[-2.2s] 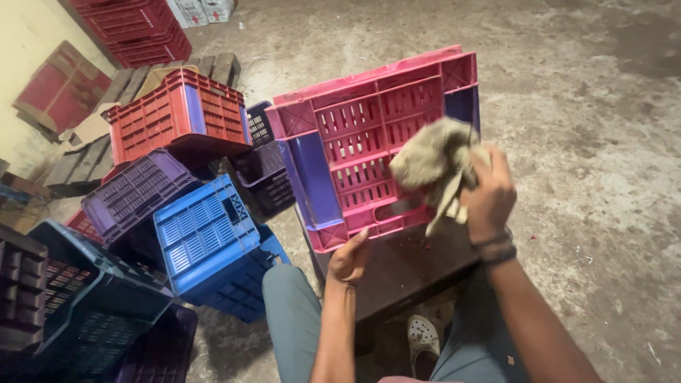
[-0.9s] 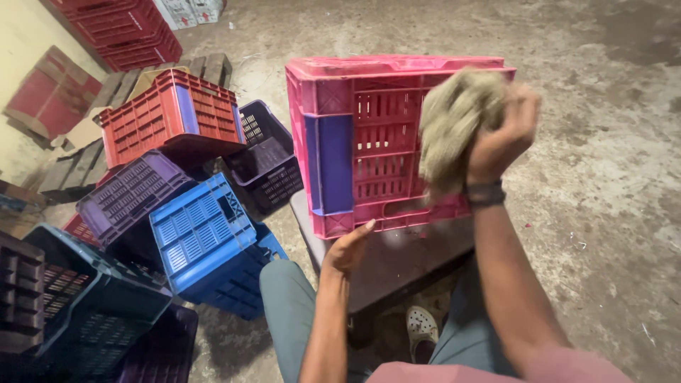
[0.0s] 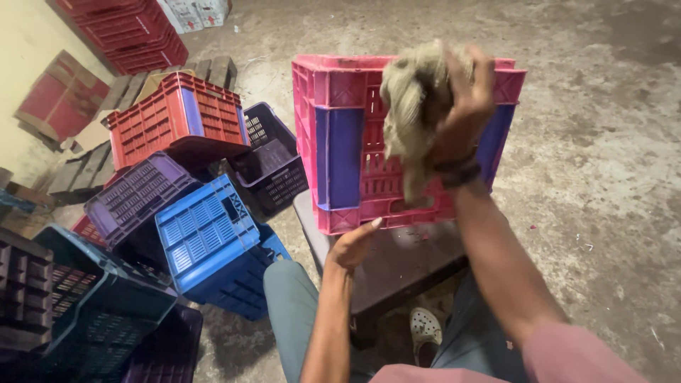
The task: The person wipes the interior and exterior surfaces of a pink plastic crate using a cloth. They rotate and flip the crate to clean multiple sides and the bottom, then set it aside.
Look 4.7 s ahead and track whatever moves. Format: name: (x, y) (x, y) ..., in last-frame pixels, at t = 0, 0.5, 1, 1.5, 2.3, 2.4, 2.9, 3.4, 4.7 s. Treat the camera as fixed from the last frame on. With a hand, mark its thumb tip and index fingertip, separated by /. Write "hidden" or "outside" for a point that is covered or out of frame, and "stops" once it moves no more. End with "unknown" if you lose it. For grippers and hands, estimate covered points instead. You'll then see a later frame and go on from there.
pink plastic crate: (402, 144) (409, 143) (386, 133) (375, 130) (399, 127) (399, 126) (405, 136) (392, 137) (384, 138)
beige cloth: (415, 106) (395, 201) (428, 103) (378, 120) (358, 166) (385, 117) (391, 162) (477, 84) (460, 128)
left hand: (374, 224)/(369, 195) (367, 230)/(379, 209) (374, 217)/(372, 193) (367, 216)/(365, 199) (372, 218)/(376, 205) (381, 218)/(385, 208) (388, 217)/(392, 203) (380, 219)/(382, 201) (378, 218)/(375, 194)
right hand: (425, 82)/(439, 53) (419, 230)/(411, 208) (436, 85)/(446, 60) (389, 144)/(387, 113) (379, 174)/(373, 161) (397, 120)/(402, 103) (407, 184)/(410, 163) (503, 83)/(508, 59) (486, 140)/(504, 121)

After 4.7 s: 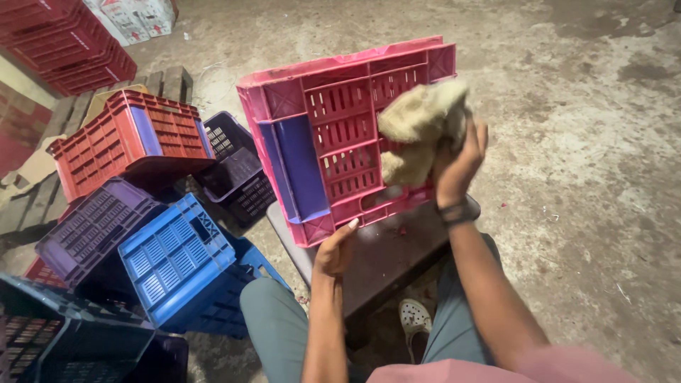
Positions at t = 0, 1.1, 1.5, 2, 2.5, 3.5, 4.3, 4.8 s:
pink plastic crate: (349, 140) (378, 139) (388, 154) (362, 172) (373, 158) (351, 184) (349, 162) (331, 108)
beige cloth: (424, 122) (428, 223) (513, 233) (408, 295) (421, 255) (393, 118) (465, 56) (403, 59)
left hand: (353, 224)/(348, 199) (398, 261)/(396, 242) (406, 286)/(409, 269) (278, 202)/(296, 193) (244, 106)/(252, 113) (278, 289)/(292, 277) (308, 221)/(317, 212) (345, 162)/(350, 148)
right hand: (451, 132)/(466, 111) (408, 249)/(408, 237) (454, 219)/(454, 203) (411, 249)/(407, 235) (406, 237)/(410, 217) (412, 127)/(423, 113) (488, 81)/(511, 43) (427, 83)/(413, 46)

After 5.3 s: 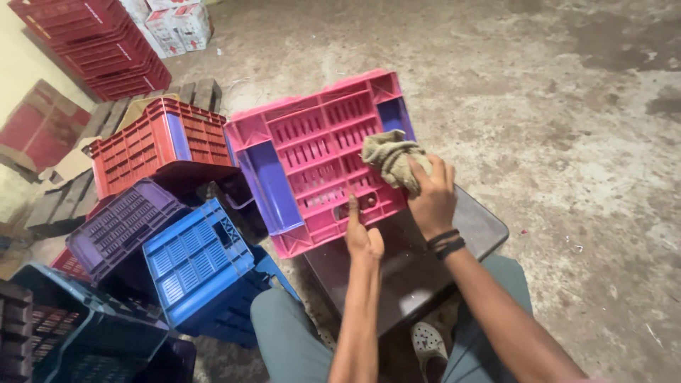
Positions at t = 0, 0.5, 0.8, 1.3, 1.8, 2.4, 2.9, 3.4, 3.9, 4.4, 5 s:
pink plastic crate: (322, 160) (354, 147) (352, 164) (350, 155) (342, 166) (364, 151) (352, 147) (357, 152) (354, 158) (355, 147) (355, 154)
beige cloth: (394, 160) (422, 123) (422, 196) (411, 147) (392, 129) (393, 199) (393, 114) (360, 181) (372, 134) (350, 171) (321, 208)
left hand: (352, 196)/(356, 187) (372, 191)/(378, 185) (368, 206)/(371, 198) (359, 203)/(367, 196) (354, 206)/(359, 202) (363, 212)/(368, 203) (357, 196)/(365, 188) (360, 205)/(368, 194) (359, 204)/(365, 196) (363, 205)/(364, 192) (351, 217)/(363, 202)
right hand: (414, 181)/(408, 154) (441, 142)/(440, 112) (440, 206)/(433, 176) (436, 178)/(433, 149) (412, 123)/(402, 104) (403, 235)/(401, 214) (416, 104)/(413, 64) (370, 214)/(366, 178) (371, 131)/(384, 103) (365, 164)/(360, 143) (349, 229)/(330, 201)

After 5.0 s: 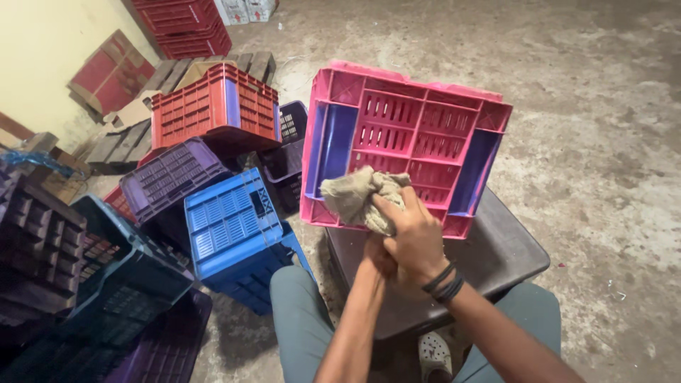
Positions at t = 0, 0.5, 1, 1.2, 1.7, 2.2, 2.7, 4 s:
pink plastic crate: (402, 151) (400, 149) (405, 147) (410, 156) (413, 144) (421, 146) (395, 146) (353, 182)
beige cloth: (362, 199) (348, 130) (341, 180) (375, 95) (361, 199) (404, 153) (403, 169) (345, 166)
left hand: (385, 214)/(399, 201) (396, 214)/(398, 207) (403, 221)/(405, 208) (407, 219)/(398, 207) (403, 217)/(398, 204) (403, 212)/(394, 192) (385, 208)/(386, 193) (367, 229)/(373, 215)
right hand: (385, 226)/(373, 194) (362, 100)/(366, 83) (361, 155)/(352, 142) (386, 61)/(385, 41) (325, 207)/(321, 199) (401, 148)/(400, 147) (416, 159)/(412, 145) (344, 173)/(333, 154)

